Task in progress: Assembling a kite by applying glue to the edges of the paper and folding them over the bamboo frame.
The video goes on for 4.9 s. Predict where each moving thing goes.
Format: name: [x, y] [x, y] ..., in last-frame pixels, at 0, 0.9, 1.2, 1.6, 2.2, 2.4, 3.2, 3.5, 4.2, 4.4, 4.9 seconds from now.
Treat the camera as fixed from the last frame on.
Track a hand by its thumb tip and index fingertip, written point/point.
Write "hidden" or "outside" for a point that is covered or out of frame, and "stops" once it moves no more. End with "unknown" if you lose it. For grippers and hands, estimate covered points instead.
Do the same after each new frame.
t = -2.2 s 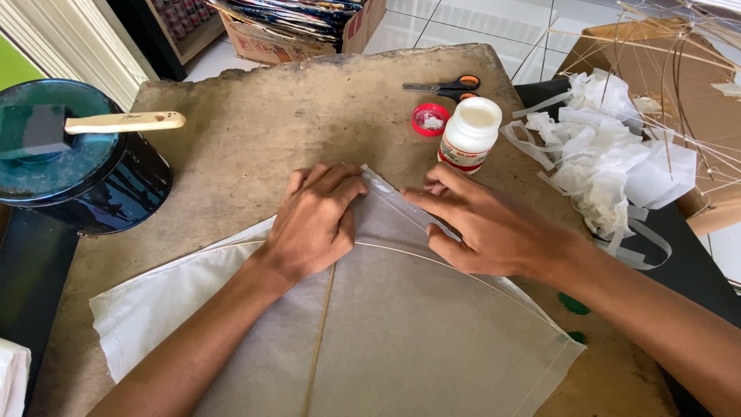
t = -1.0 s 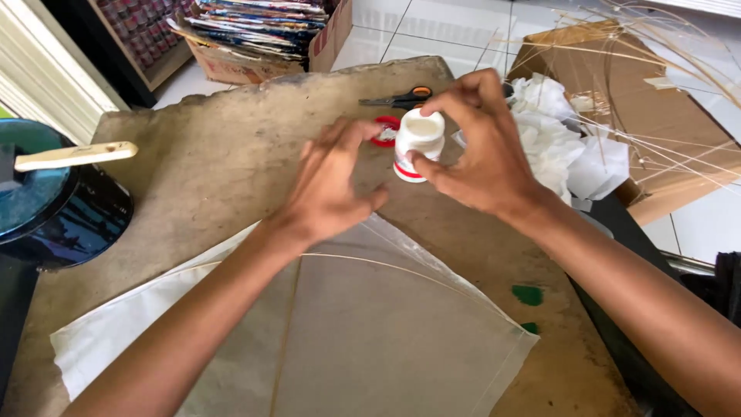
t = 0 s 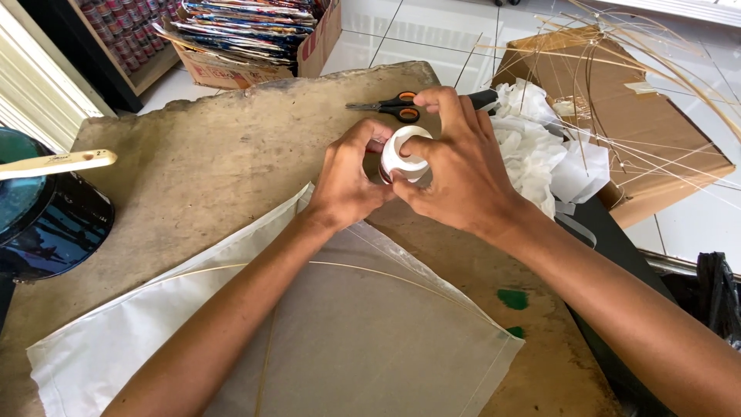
left hand: [396, 182]/[396, 142] [406, 181]/[397, 138] [402, 184]/[389, 129] [337, 238]/[349, 230] [323, 244]/[336, 225] [323, 247]/[339, 226] [320, 247]/[343, 226] [319, 248]/[342, 227] [321, 248]/[344, 226] [320, 248]/[343, 227] [318, 240]/[337, 224]
right hand: [396, 179]/[406, 155] [401, 178]/[412, 137] [410, 199]/[403, 179] [377, 247]/[371, 218] [362, 256]/[352, 218] [360, 255]/[354, 223] [368, 269]/[369, 236] [371, 283]/[374, 247] [366, 294]/[359, 228] [358, 286]/[355, 231] [356, 284]/[353, 227]

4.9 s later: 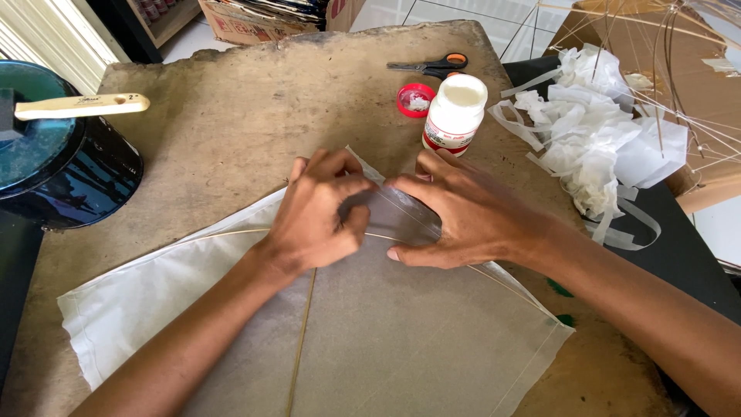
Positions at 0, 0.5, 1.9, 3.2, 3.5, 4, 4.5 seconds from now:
left hand: [355, 209]/[375, 194] [322, 170]/[328, 153] [301, 153]/[311, 149] [305, 164]/[312, 155] [306, 163]/[315, 153] [304, 165]/[316, 162] [300, 172]/[312, 172]
right hand: [395, 258]/[393, 198] [388, 255]/[383, 172] [350, 182]/[343, 156] [333, 173]/[320, 133] [331, 175]/[313, 138] [336, 178]/[315, 143] [333, 183]/[310, 147]

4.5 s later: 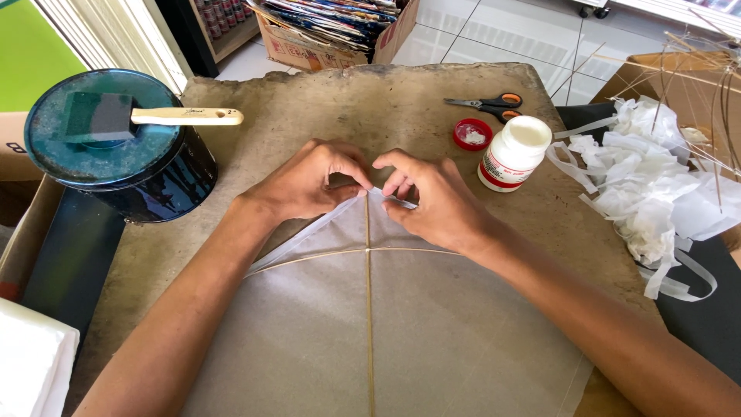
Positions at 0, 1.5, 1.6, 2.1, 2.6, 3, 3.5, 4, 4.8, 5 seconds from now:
left hand: [363, 192]/[375, 193] [360, 203]/[375, 206] [360, 203]/[375, 206] [376, 212]/[375, 201] [402, 217]/[396, 212] [401, 213]/[388, 220] [403, 215]/[388, 222] [402, 216]/[389, 224] [398, 220]/[384, 228] [398, 219]/[382, 228]
right hand: [390, 206]/[373, 171] [390, 211]/[368, 163] [391, 212]/[369, 161] [407, 205]/[381, 139] [439, 240]/[428, 176] [445, 232]/[426, 193] [445, 235]/[429, 198] [443, 237]/[425, 202] [442, 238]/[415, 194] [442, 238]/[409, 199]

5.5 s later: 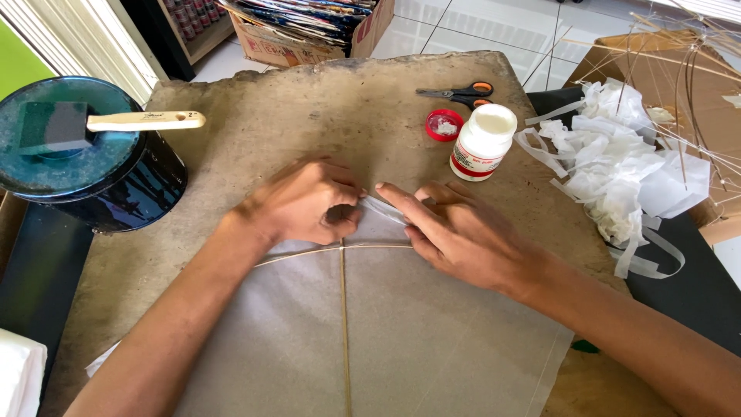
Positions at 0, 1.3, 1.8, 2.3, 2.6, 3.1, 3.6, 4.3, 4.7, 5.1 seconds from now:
left hand: [354, 219]/[335, 216] [419, 235]/[412, 233] [446, 252]/[443, 249] [453, 250]/[458, 245] [456, 250]/[464, 244] [456, 249]/[462, 248] [454, 247]/[457, 248] [456, 244]/[454, 246] stops
right hand: [416, 229]/[381, 190] [459, 257]/[444, 187] [486, 267]/[474, 204] [488, 264]/[471, 207] [488, 262]/[471, 209] [489, 260]/[472, 213] [490, 263]/[473, 218] [489, 263]/[473, 224] [489, 265]/[471, 218] [486, 268]/[468, 218]

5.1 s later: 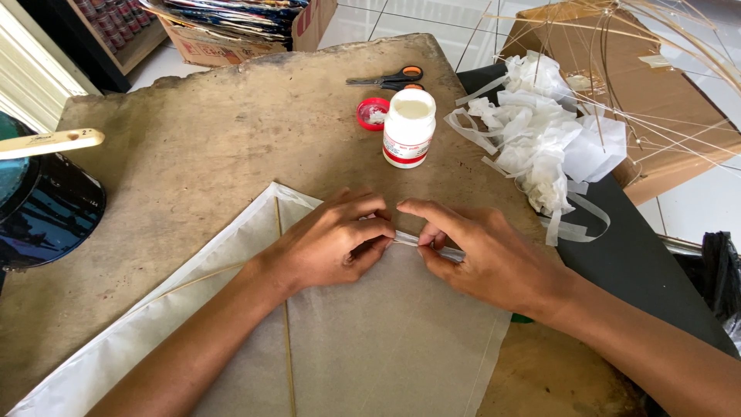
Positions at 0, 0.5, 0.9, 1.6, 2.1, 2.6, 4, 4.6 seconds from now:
left hand: [391, 236]/[386, 239] [389, 236]/[393, 243] [383, 234]/[388, 240] [336, 238]/[337, 235] [356, 239]/[348, 232] [416, 246]/[418, 250] [442, 261]/[436, 262] [443, 262]/[437, 266]
right hand: [423, 255]/[398, 208] [427, 255]/[395, 207] [427, 263]/[385, 202] [429, 265]/[387, 193] [433, 261]/[394, 186] [451, 261]/[412, 192] [474, 279]/[443, 207] [481, 284]/[445, 200]

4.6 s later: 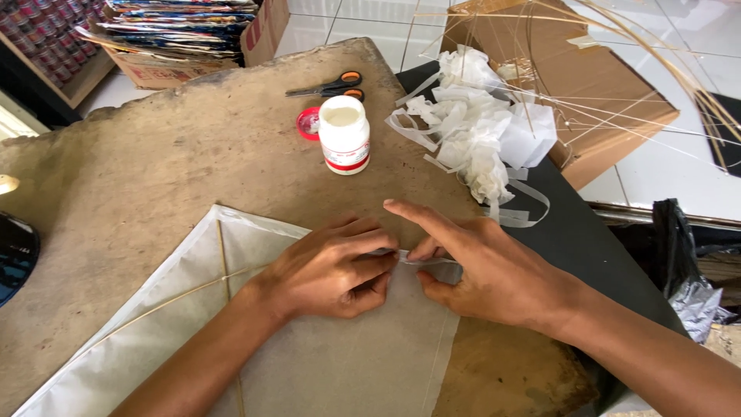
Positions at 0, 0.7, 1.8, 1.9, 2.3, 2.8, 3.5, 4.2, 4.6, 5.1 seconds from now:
left hand: [387, 267]/[383, 271] [379, 288]/[376, 280] [381, 296]/[403, 276] [378, 297]/[410, 273] [374, 297]/[395, 283] [369, 297]/[387, 286] [373, 297]/[403, 275] [353, 272]/[382, 247] [344, 276]/[371, 263] [328, 284]/[353, 271]
right hand: [428, 284]/[383, 205] [432, 290]/[379, 216] [466, 294]/[396, 219] [462, 292]/[397, 216] [437, 255]/[406, 185] [442, 272]/[414, 186] [436, 259]/[414, 188] [417, 259]/[386, 195] [414, 263]/[376, 205] [412, 263]/[366, 210]

